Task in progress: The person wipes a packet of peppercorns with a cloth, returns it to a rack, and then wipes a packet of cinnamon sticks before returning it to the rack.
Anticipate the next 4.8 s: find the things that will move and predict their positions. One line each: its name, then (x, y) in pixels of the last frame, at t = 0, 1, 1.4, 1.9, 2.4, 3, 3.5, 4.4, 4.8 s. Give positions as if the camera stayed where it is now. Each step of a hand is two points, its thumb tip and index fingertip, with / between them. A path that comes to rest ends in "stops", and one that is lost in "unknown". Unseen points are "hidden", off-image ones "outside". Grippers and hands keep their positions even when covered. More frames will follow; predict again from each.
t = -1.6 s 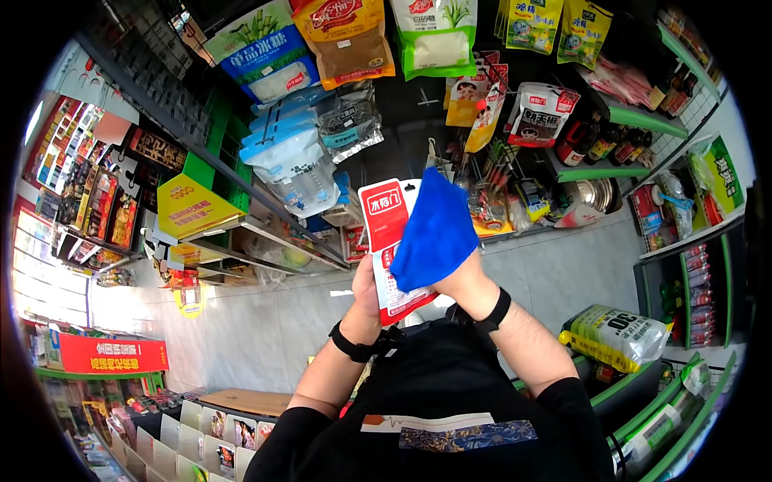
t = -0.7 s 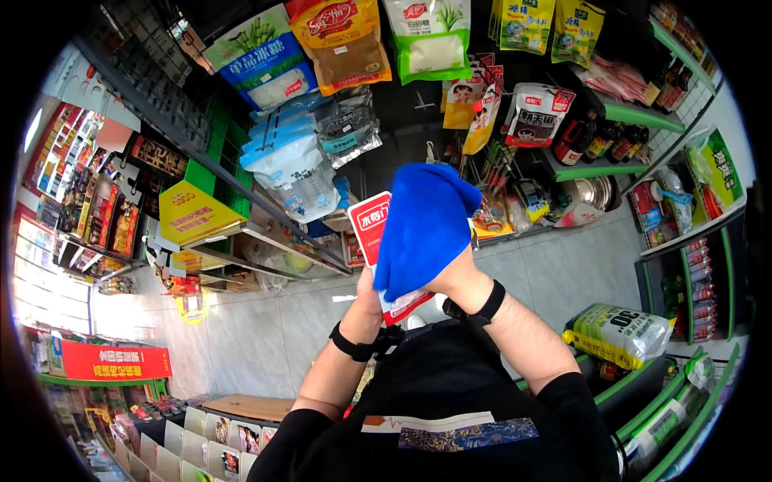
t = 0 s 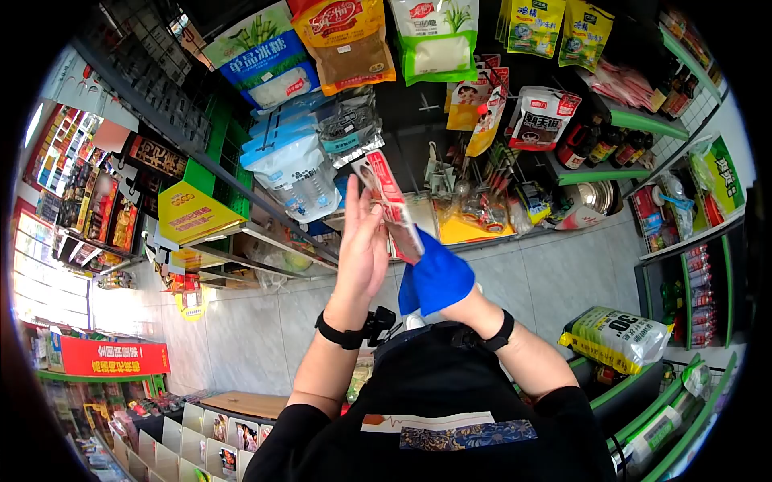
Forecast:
blue cloth: (435, 276) (466, 260) (442, 255) (435, 221) (427, 254) (420, 232) (422, 229) (473, 225) (520, 208)
red and white peppercorn packet: (390, 207) (373, 206) (416, 224) (421, 271) (402, 215) (399, 246) (403, 261) (437, 212) (482, 169)
left hand: (375, 209)/(356, 179) (361, 218)/(377, 199) (375, 219)/(428, 208) (400, 232)/(427, 222) (372, 211)/(409, 196) (388, 224)/(421, 217) (380, 225)/(419, 219) (404, 194)/(444, 181) (440, 156)/(468, 141)
right hand: (415, 275)/(412, 241) (432, 276)/(437, 245) (403, 281)/(414, 237) (402, 250)/(401, 210) (394, 294)/(391, 261) (394, 253)/(395, 218) (395, 247)/(401, 209) (443, 251)/(451, 200) (501, 216)/(503, 199)

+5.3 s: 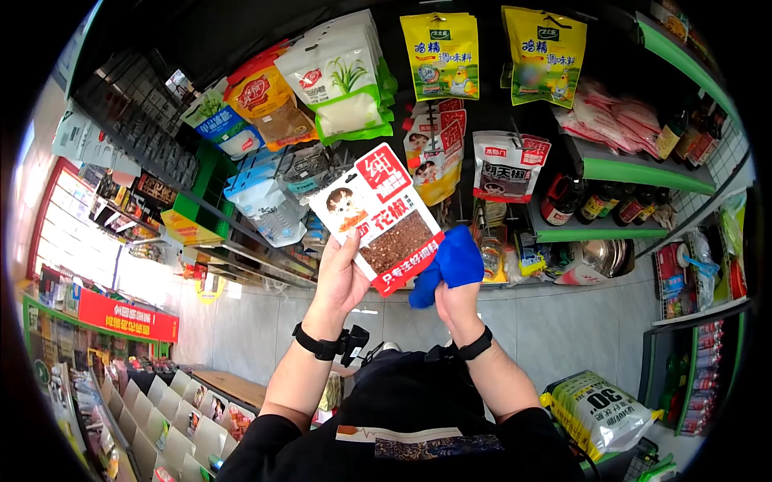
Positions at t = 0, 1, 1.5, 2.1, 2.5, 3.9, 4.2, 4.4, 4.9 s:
blue cloth: (452, 261) (440, 276) (443, 261) (410, 258) (360, 226) (342, 158) (384, 110) (435, 117) (433, 115)
red and white peppercorn packet: (378, 219) (382, 220) (377, 211) (345, 197) (330, 210) (273, 108) (245, 16) outside outside
left hand: (353, 229)/(363, 207) (351, 224)/(364, 210) (383, 256)/(383, 233) (359, 237)/(318, 198) (318, 226)/(357, 220) (264, 162)/(278, 133) (241, 61)/(250, 45) (242, 18)/(250, 10) outside
right hand: (444, 251)/(449, 252) (419, 271)/(422, 268) (424, 247)/(425, 254) (384, 257)/(379, 246) (335, 244)/(340, 202) (304, 138)/(332, 137) (356, 79)/(372, 98) (411, 83)/(419, 109) (410, 89)/(413, 112)

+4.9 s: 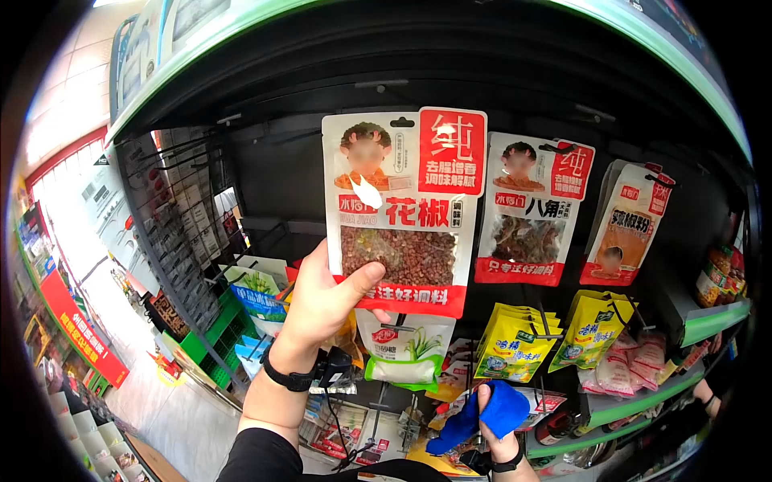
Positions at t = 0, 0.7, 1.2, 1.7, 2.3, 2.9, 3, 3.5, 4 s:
blue cloth: (492, 412) (479, 404) (476, 402) (476, 405) (482, 405) (484, 422) (477, 425) (432, 447) outside
red and white peppercorn packet: (402, 212) (403, 206) (409, 192) stops
left hand: (376, 263)/(375, 239) (385, 249)/(382, 232) (396, 229)/(394, 219) (388, 225)/(391, 221) (343, 229)/(349, 218) (411, 413)/(415, 411) (429, 440)/(430, 434) (397, 442)/(411, 435) (321, 455)/(320, 444)
right hand: (480, 384)/(473, 401) (460, 378)/(458, 396) (454, 379)/(455, 396) (456, 381)/(454, 399) (464, 382)/(459, 404) (474, 417)/(465, 412) (468, 423)/(461, 418) (447, 436)/(425, 434) outside

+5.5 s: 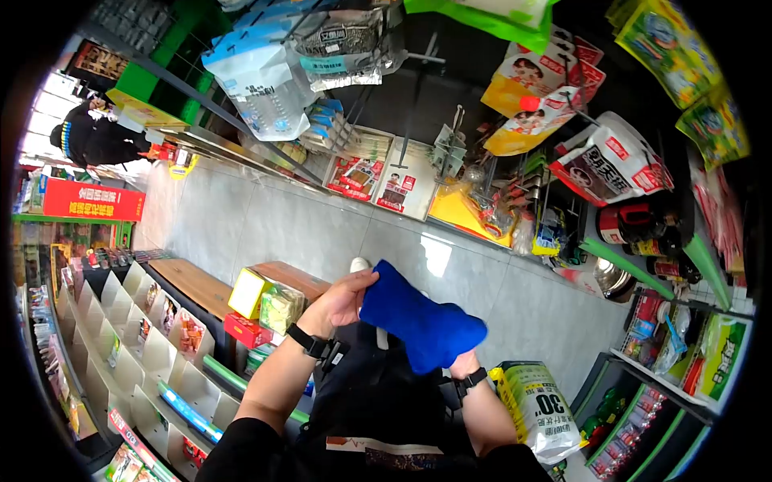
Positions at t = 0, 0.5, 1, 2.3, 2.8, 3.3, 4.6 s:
blue cloth: (420, 322) (427, 273) (444, 251) (399, 316) (412, 362) (450, 329) (486, 356)
red and white peppercorn packet: (396, 190) (396, 190) (398, 192) (389, 284) (418, 290) (432, 310) (471, 350)
left hand: (376, 274)/(390, 275) (387, 219)/(385, 219) (396, 195)/(388, 185) (379, 287)/(410, 289) (393, 298)/(443, 310) (432, 302)/(470, 307) (472, 356)/(498, 330)
right hand: (416, 331)/(415, 319) (415, 263)/(411, 249) (434, 247)/(428, 231) (369, 307)/(389, 271) (379, 370)/(400, 333) (414, 339)/(429, 309) (464, 345)/(482, 317)

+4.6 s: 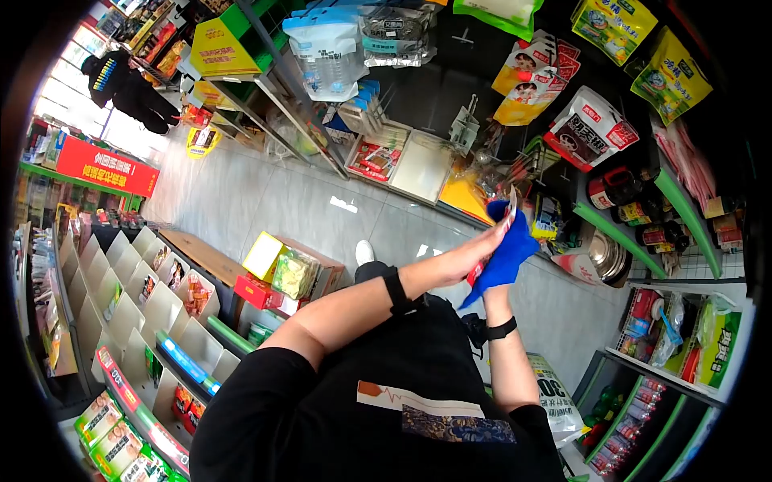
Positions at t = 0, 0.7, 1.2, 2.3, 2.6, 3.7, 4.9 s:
blue cloth: (507, 253) (512, 254) (527, 252) (555, 250) (523, 255) (544, 260) (530, 252)
red and white peppercorn packet: (496, 237) (506, 247) (508, 214) (491, 250) (489, 263) (507, 263) (517, 226)
left hand: (500, 229)/(515, 226) (516, 253)/(524, 232) (488, 216)/(503, 216) (479, 243)/(484, 239) (491, 255)/(494, 251) (500, 253)/(499, 251) (514, 221)/(517, 241)
right hand: (489, 241)/(501, 221) (513, 240)/(522, 222) (523, 234)/(534, 221) (534, 255)/(545, 236) (516, 248)/(520, 239) (539, 247)/(549, 239) (493, 265)/(510, 238)

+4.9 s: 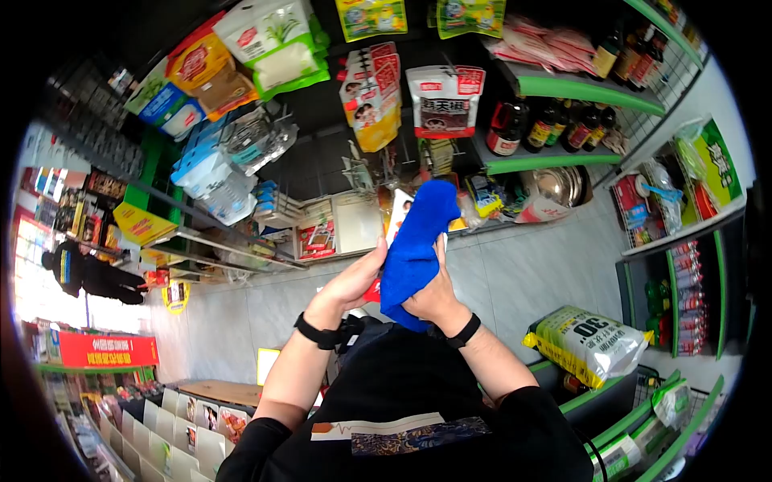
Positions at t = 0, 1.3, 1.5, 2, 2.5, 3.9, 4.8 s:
blue cloth: (417, 251) (397, 252) (369, 261) (360, 264) (373, 231) (413, 229) (404, 257)
red and white peppercorn packet: (394, 237) (356, 198) (342, 200) (339, 214) (334, 225) (371, 240) (367, 239)
left hand: (380, 237)/(411, 247) (364, 218)/(343, 185) (324, 204)/(363, 190) (313, 207)/(360, 196) (299, 217)/(343, 193) (356, 224)/(392, 211) (345, 223)/(381, 212)
right hand: (391, 282)/(388, 252) (377, 263)/(380, 223) (345, 292)/(346, 242) (328, 275)/(333, 225) (344, 255)/(345, 216) (391, 234)/(398, 208) (380, 258)/(390, 232)

